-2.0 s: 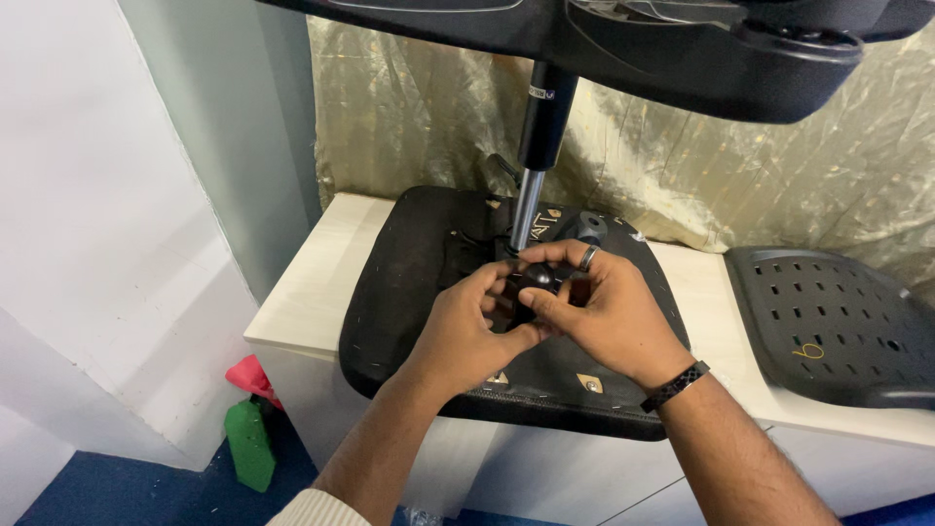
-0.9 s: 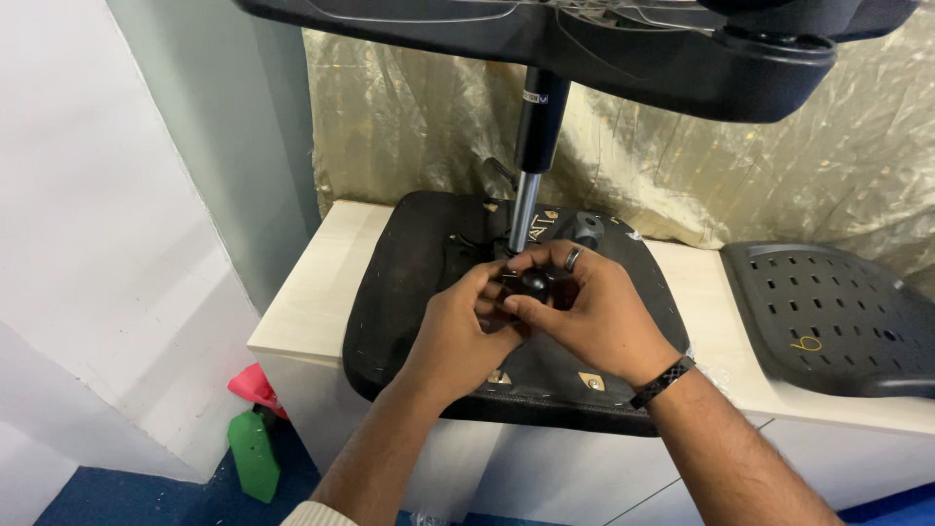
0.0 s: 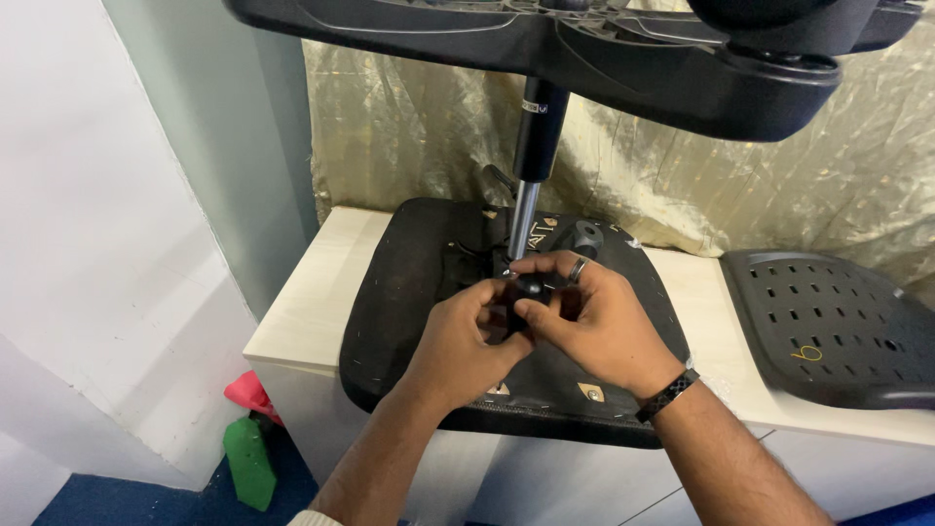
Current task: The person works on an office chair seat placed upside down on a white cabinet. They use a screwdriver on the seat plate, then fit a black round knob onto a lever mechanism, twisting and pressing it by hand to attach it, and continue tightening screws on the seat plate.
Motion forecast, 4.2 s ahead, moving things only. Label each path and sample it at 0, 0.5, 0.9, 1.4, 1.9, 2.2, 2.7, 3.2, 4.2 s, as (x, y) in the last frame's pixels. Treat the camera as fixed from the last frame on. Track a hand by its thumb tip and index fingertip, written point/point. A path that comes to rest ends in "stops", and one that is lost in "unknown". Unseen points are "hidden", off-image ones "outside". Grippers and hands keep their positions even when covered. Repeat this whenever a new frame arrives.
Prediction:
screwdriver with black round-topped handle: (524, 294) (515, 289) (517, 290) (522, 299) (529, 298) (526, 296) (515, 291) (503, 290) (514, 290)
left hand: (533, 338)/(524, 300) (519, 328)/(513, 280) (520, 329)/(514, 276) (537, 336)/(517, 279) (536, 334)/(519, 279) (534, 335)/(522, 293) (525, 329)/(502, 281) (517, 326)/(510, 287) (526, 322)/(509, 292)

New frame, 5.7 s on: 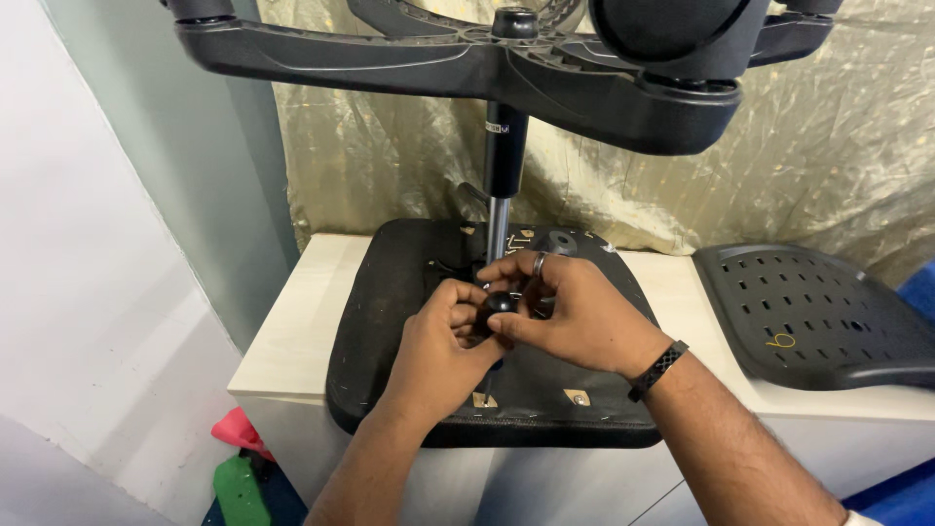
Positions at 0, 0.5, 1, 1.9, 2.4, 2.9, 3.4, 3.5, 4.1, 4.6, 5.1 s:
left hand: (512, 337)/(491, 307) (507, 343)/(493, 304) (506, 341)/(497, 307) (511, 346)/(498, 303) (507, 331)/(503, 293) (508, 347)/(499, 300) (506, 345)/(496, 291) (506, 342)/(498, 283) (509, 339)/(496, 274) (513, 348)/(495, 279) (509, 345)/(493, 262)

